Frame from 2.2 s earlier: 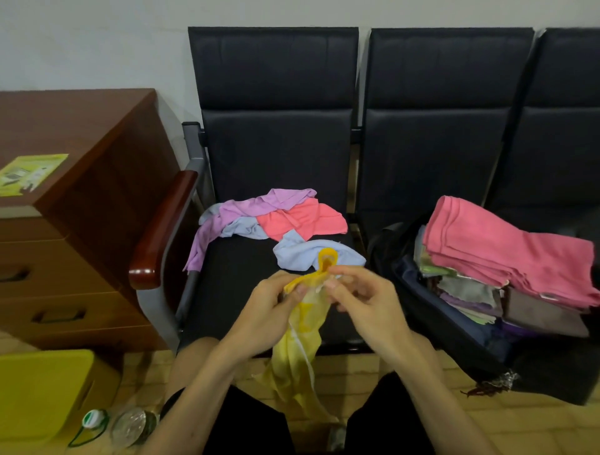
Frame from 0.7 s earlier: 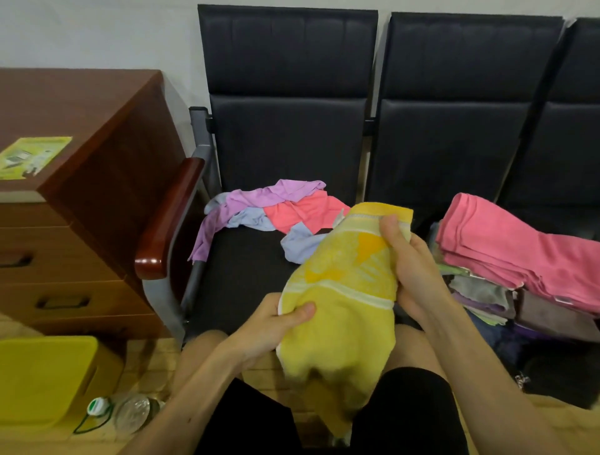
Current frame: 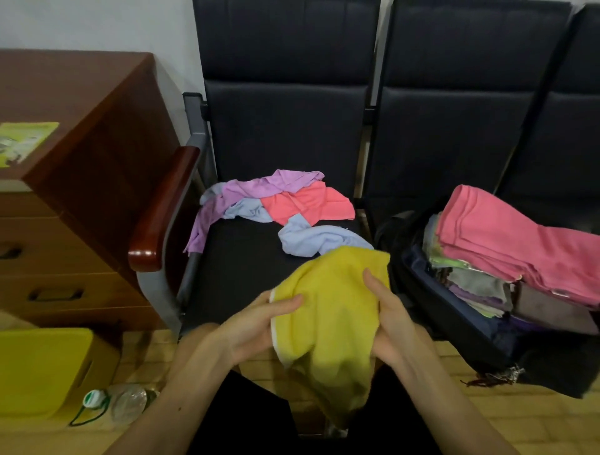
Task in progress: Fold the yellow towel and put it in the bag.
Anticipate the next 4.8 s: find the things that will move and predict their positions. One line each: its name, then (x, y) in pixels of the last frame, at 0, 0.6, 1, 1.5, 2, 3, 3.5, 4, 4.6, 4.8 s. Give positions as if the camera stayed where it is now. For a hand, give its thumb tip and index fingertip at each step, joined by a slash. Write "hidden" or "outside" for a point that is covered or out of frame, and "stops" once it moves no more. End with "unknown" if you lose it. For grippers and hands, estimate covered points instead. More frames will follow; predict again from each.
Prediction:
yellow towel: (330, 319) (329, 297) (317, 282) (327, 298) (331, 287) (332, 365) (343, 358) (346, 315) (349, 284) (351, 278)
left hand: (311, 293)/(322, 291) (282, 231)/(285, 243) (278, 216)/(292, 204) (284, 209)/(290, 209) (291, 208)/(294, 200) (307, 237)/(318, 243) (316, 300)/(293, 245) (322, 283)/(317, 248) (314, 259)/(322, 229) (316, 249)/(319, 228)
right hand: (345, 273)/(327, 273) (366, 227)/(353, 224) (366, 226)/(382, 194) (383, 233)/(385, 194) (394, 227)/(400, 212) (370, 346)/(351, 313) (372, 302)/(373, 296) (379, 306)/(387, 257) (393, 245)/(397, 228) (401, 235)/(401, 232)

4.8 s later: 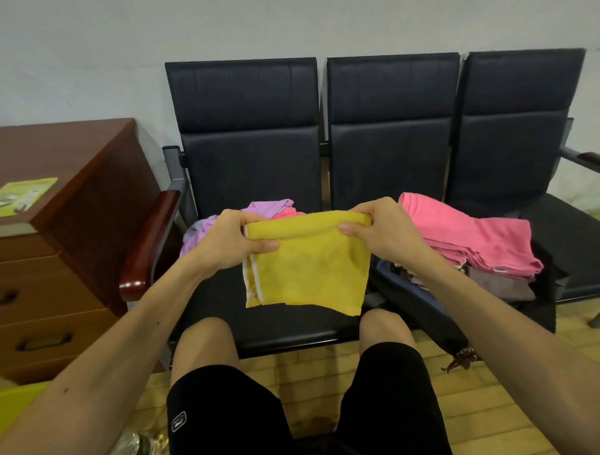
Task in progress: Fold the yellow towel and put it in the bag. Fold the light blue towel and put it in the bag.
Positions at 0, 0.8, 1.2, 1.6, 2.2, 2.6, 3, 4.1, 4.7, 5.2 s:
yellow towel: (307, 261) (320, 244) (336, 243) (405, 253) (440, 216) (436, 217) (434, 222) stops
light blue towel: (299, 247) (299, 247) (299, 247) (299, 247) (299, 247) (299, 247) (299, 247) (315, 247) (299, 207) (269, 170)
left hand: (276, 242)/(279, 228) (289, 200)/(282, 193) (288, 214)/(302, 220) (380, 238)/(378, 231) (420, 211)/(414, 203) (406, 210)/(400, 203) (316, 264)/(317, 267) (306, 222)/(310, 228) (323, 73)/(306, 32) (274, 24)/(289, 41)
right hand: (339, 222)/(340, 222) (343, 240)/(342, 230) (363, 242)/(360, 229) (425, 252)/(423, 244) (454, 217)/(470, 213) (454, 222)/(479, 205) (330, 270)/(331, 270) (318, 219)/(321, 230) (298, 23)/(293, 42) (254, 20)/outside

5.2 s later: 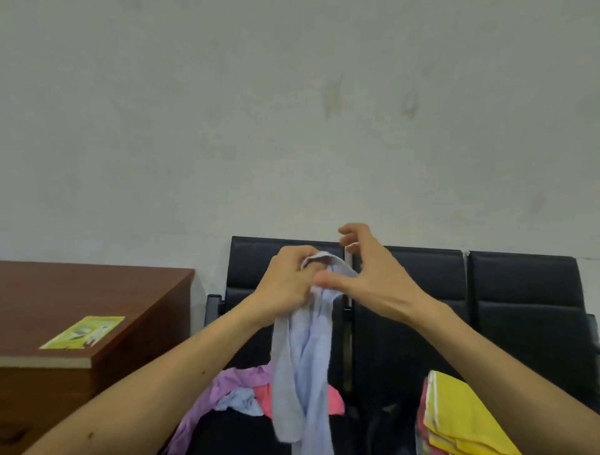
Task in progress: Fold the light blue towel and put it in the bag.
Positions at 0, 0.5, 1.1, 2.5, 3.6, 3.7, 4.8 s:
light blue towel: (306, 352) (330, 348) outside outside outside outside outside
left hand: (322, 262)/(330, 271) (275, 342)/(278, 333) (237, 363)/(239, 368) outside outside outside (265, 414)/(273, 428)
right hand: (314, 272)/(334, 237) (354, 212)/(376, 237) (394, 357)/(408, 392) outside outside outside (333, 429)/(318, 437)

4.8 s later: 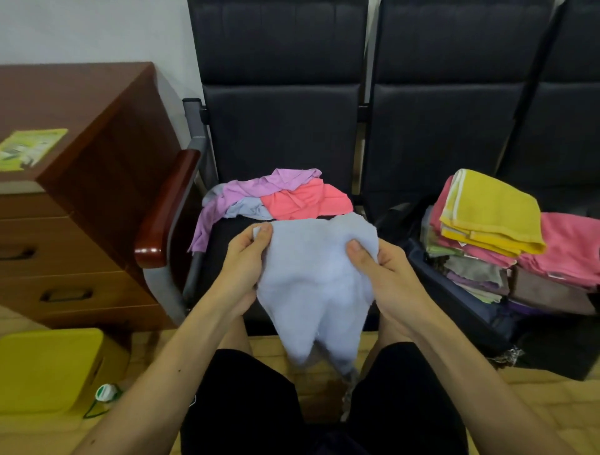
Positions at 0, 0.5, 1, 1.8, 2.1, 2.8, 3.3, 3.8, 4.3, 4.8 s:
light blue towel: (315, 283) (343, 267) (322, 322) (335, 301) (333, 302) (323, 255) (325, 267) (320, 272) (333, 260) (315, 285)
left hand: (269, 226)/(280, 238) (337, 319)/(328, 318) (324, 266)/(329, 268) (309, 294)/(312, 281) (292, 243)/(281, 241) (282, 208)/(288, 184) (286, 214)/(286, 203) (287, 225)/(280, 225) (294, 191)/(300, 194) (265, 212)/(266, 219)
right hand: (352, 242)/(333, 248) (367, 207)/(357, 213) (363, 259)/(323, 285) (359, 256)/(352, 255) (366, 240)/(374, 238) (375, 206)/(374, 181) (384, 206)/(377, 204) (379, 214)/(381, 226) (393, 200)/(359, 212) (337, 261)/(319, 242)

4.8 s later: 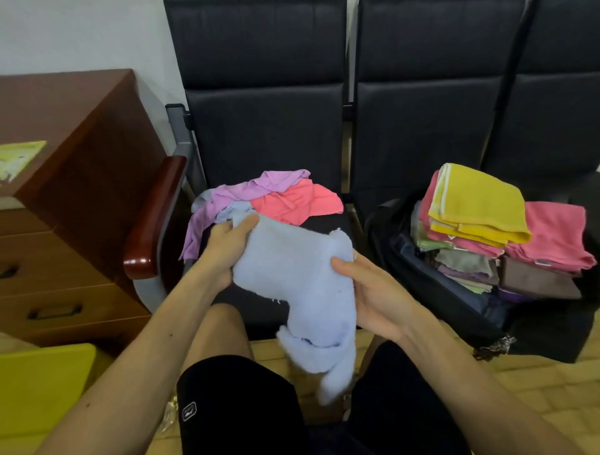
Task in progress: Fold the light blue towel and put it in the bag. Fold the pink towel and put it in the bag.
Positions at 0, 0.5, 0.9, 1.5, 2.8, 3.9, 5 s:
light blue towel: (307, 286) (317, 279) (317, 280) (307, 279) (323, 265) outside (564, 232)
left hand: (255, 216)/(256, 223) (253, 237)/(304, 245) (287, 252)/(285, 252) (274, 231)/(279, 217) (280, 233)/(284, 220) (590, 250)/(581, 205) (499, 179)/(499, 178)
right hand: (328, 261)/(309, 243) (349, 224)/(324, 215) (348, 241)/(356, 237) (338, 249)/(328, 249) (373, 219)/(372, 234) outside (553, 184)/(563, 177)

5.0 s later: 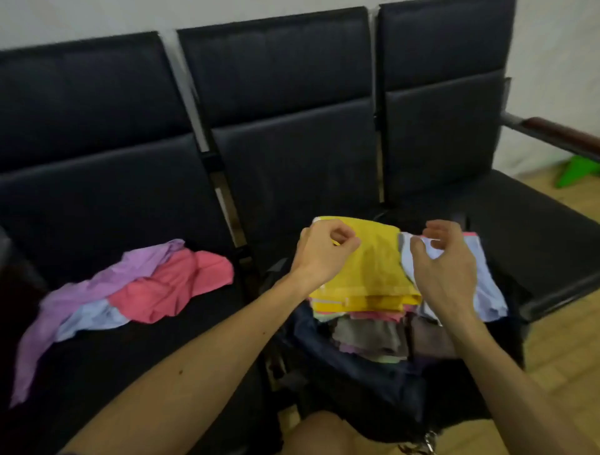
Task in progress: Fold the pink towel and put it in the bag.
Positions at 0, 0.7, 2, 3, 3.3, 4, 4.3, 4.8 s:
coral pink towel: (172, 284) (172, 284) (27, 416) outside outside outside outside outside
left hand: (358, 240)/(356, 239) (139, 323)/(144, 313) outside unknown
right hand: (416, 238)/(426, 225) (154, 340)/(144, 316) outside/(4, 425) unknown

